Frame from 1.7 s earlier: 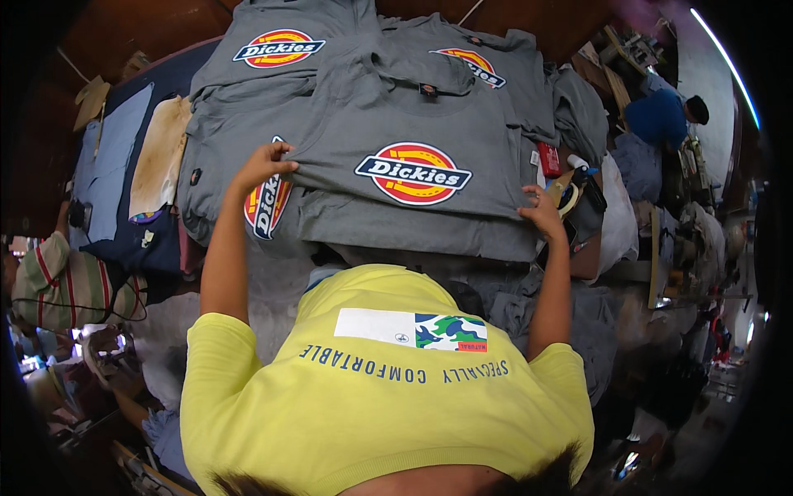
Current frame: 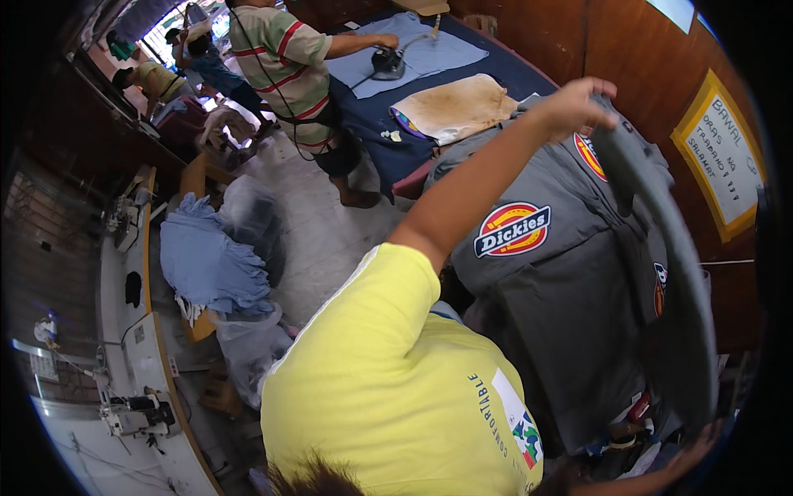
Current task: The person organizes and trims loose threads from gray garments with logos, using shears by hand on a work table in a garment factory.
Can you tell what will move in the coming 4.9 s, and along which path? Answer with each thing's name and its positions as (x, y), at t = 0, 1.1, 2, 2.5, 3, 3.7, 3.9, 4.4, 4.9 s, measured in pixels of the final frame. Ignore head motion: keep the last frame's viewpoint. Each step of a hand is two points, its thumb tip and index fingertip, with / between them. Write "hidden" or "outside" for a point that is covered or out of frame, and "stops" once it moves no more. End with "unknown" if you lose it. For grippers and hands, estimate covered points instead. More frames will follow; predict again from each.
folded gray Dickies T-shirt: (669, 254) (614, 325) (603, 337) (597, 329) (596, 327) (592, 328) (591, 325) (658, 226) (638, 120)
left hand: (614, 123)/(611, 94) (517, 231)/(520, 218) (552, 310)/(564, 304) (601, 257)/(607, 241) (603, 253)/(608, 239) (485, 253)/(474, 248) (484, 262)/(475, 261) (501, 46)/(506, 48) outside
right hand: (711, 428)/(716, 421) (588, 425)/(580, 429) (584, 377)/(599, 372) (639, 351)/(645, 350) (635, 342)/(640, 348) (543, 437)/(544, 443) (538, 440)/(538, 443) unknown

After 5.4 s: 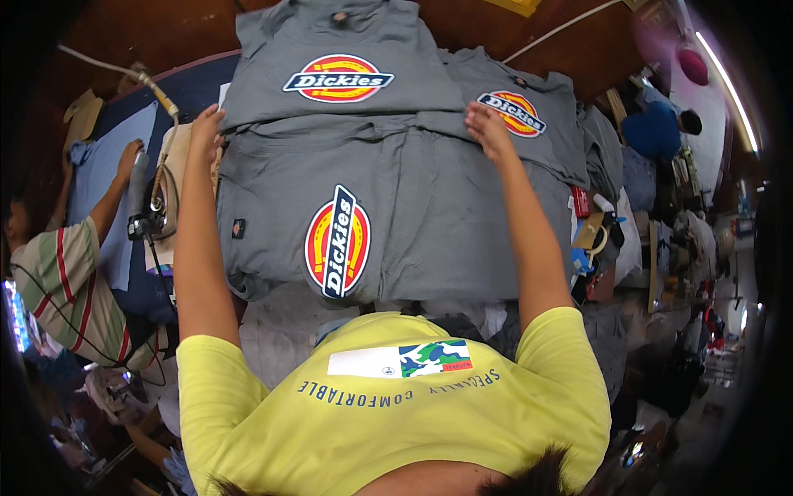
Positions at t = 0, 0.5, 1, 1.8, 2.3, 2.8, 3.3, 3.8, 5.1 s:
folded gray Dickies T-shirt: (338, 68) (390, 110) stops
gray T-shirt: (465, 221) (481, 236) (500, 250) (554, 329) (468, 228) (461, 230) (479, 214) (469, 192) (469, 208)
black-handled shears: (591, 285) (591, 285) (591, 285) (591, 285) (591, 285) (591, 285) (591, 285) (595, 272) (540, 257)
left hand: (222, 109)/(219, 105) (403, 261)/(394, 248) (385, 335)/(375, 317) (249, 212)/(245, 182) (339, 210)/(322, 191) (314, 239)/(305, 242) (285, 125)/(277, 115) (428, 225)/(426, 233) (454, 257)/(444, 260)
right hand: (471, 114)/(470, 106) (543, 262)/(553, 250) (548, 262)/(557, 253) (678, 272)/(680, 255) (557, 255)/(559, 246) (546, 293)/(550, 287) (560, 277)/(566, 266) (586, 270)/(594, 273) (544, 281)/(550, 261)

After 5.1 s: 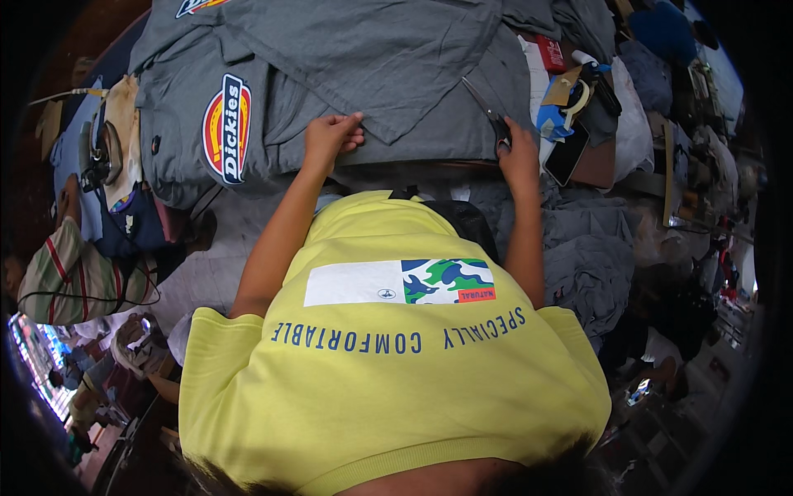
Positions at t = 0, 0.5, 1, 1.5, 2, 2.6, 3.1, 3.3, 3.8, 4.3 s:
gray T-shirt: (372, 60) (370, 56) (369, 53) (371, 51) (370, 49) (370, 46) (370, 43) (370, 42) (367, 43) (365, 34)
black-handled shears: (491, 114) (468, 134) (426, 143) (418, 140) (415, 138) (412, 134) (410, 129) (409, 128) (406, 128) (369, 102)
left hand: (360, 117)/(356, 124) (389, 125)/(374, 126) (388, 122)/(380, 117) (387, 125)/(382, 119) (382, 125)/(376, 120) (369, 115)/(368, 112) (372, 116)/(372, 110) (373, 117)/(372, 110) (374, 118)/(371, 112) (377, 120)/(375, 118)
right hand: (504, 147)/(509, 121) (472, 159)/(472, 132) (428, 182)/(445, 148) (420, 177)/(435, 144) (415, 177)/(434, 142) (417, 169)/(432, 138) (413, 165)/(427, 132) (412, 163)/(428, 129) (412, 163)/(426, 128) (383, 132)/(393, 101)

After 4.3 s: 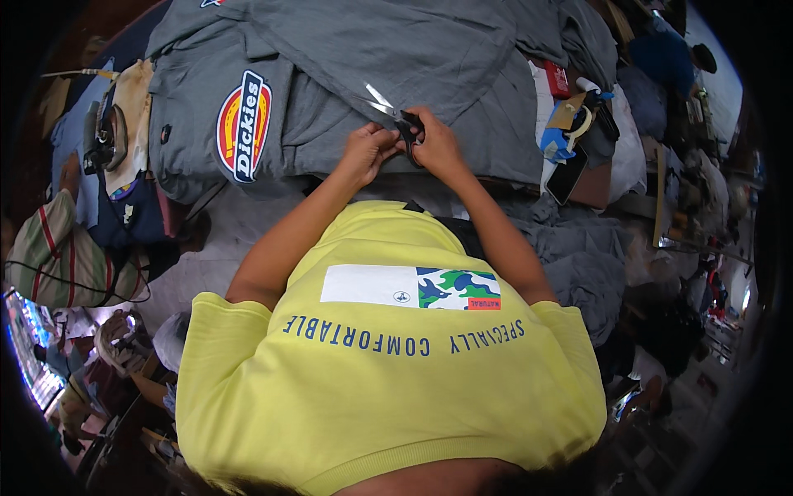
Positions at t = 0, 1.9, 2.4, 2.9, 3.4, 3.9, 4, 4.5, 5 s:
gray T-shirt: (390, 47) (375, 63) (375, 61) (375, 58) (372, 56) (371, 54) stops
black-handled shears: (393, 113) (386, 127) (380, 124) (366, 117) (361, 114) (362, 117) (357, 113) (356, 112) (347, 111)
left hand: (394, 132)/(392, 130) (337, 119)/(338, 116) (335, 118)/(336, 112) (326, 117)/(325, 108) (322, 115)/(320, 105) (309, 111)/(311, 102) stops
right hand: (400, 144)/(411, 115) (393, 158)/(401, 123) (388, 156)/(396, 126) (377, 150)/(383, 117) (368, 149)/(378, 114) (372, 144)/(380, 116) (366, 145)/(375, 114) (368, 139)/(372, 109) (356, 141)/(365, 110)

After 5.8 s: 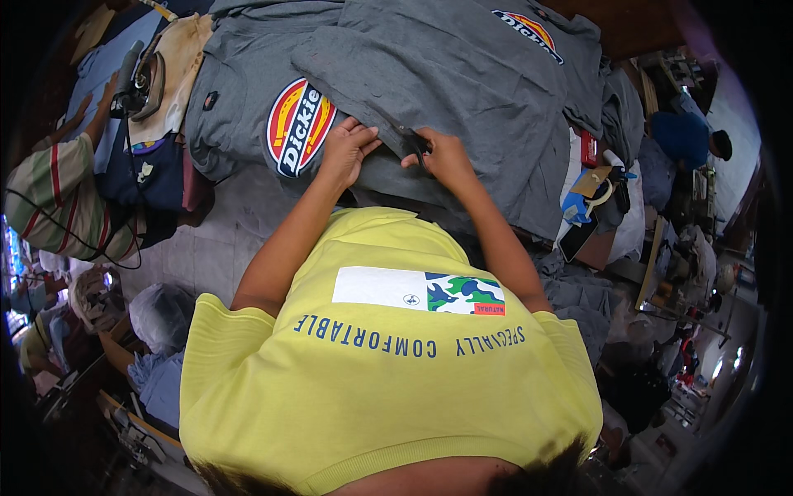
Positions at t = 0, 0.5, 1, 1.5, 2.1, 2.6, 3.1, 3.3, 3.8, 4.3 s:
gray T-shirt: (440, 87) (439, 88) (433, 86) (435, 104) (461, 110) (445, 106) (456, 108) (467, 110) (457, 102) (463, 94)
black-handled shears: (406, 134) (431, 137) (434, 139) (504, 226) (595, 242) (535, 170) (556, 190) (581, 198) (530, 157) (478, 145)
left hand: (374, 128)/(374, 116) (345, 97)/(339, 91) (322, 88)/(306, 75) (305, 84)/(308, 65) (319, 94)/(302, 95) (412, 161)/(425, 140) (411, 162)/(422, 143) (377, 128)/(388, 111) (329, 117)/(333, 92) (316, 125)/(329, 106)
right hand: (404, 163)/(419, 135) (419, 166)/(435, 148) (425, 168)/(442, 148) (487, 225)/(500, 223) (580, 231)/(584, 234) (525, 180)/(537, 173) (544, 183)/(550, 180) (564, 193)/(572, 192) (517, 164)/(533, 150) (484, 169)/(491, 152)

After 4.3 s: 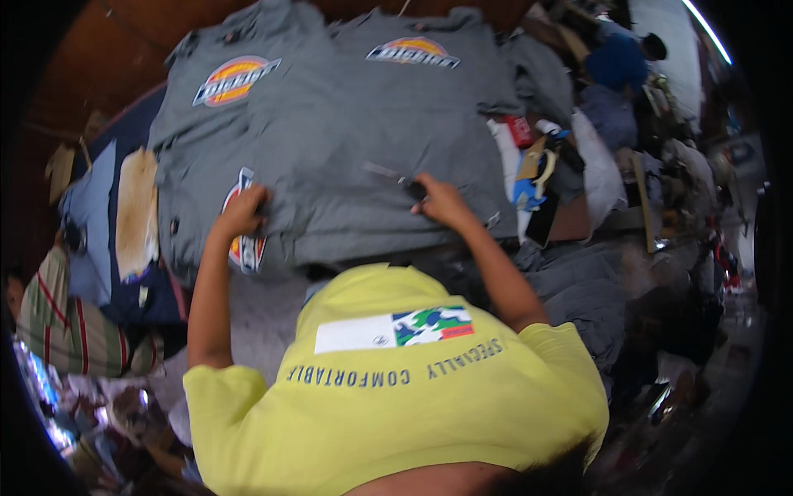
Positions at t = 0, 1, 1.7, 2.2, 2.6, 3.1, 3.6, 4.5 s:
gray T-shirt: (372, 143) (383, 115) (362, 130) (362, 159) (358, 160) (357, 163) (355, 161) (351, 154)
black-handled shears: (404, 182) (291, 131) (461, 232) (454, 243) (438, 245) (426, 238) (428, 239) (423, 235)
left hand: (261, 222)/(265, 202) (407, 219)/(406, 224) (406, 210)/(393, 214) (413, 234)/(399, 230) (385, 227)/(379, 224) (393, 232)/(387, 227) (394, 230)/(390, 222) (387, 219)/(376, 205)
right hand: (418, 202)/(418, 182) (338, 154)/(324, 123) (453, 245)/(458, 223) (455, 269)/(462, 243) (443, 279)/(450, 245) (430, 272)/(438, 236) (432, 271)/(440, 240) (423, 267)/(435, 234)

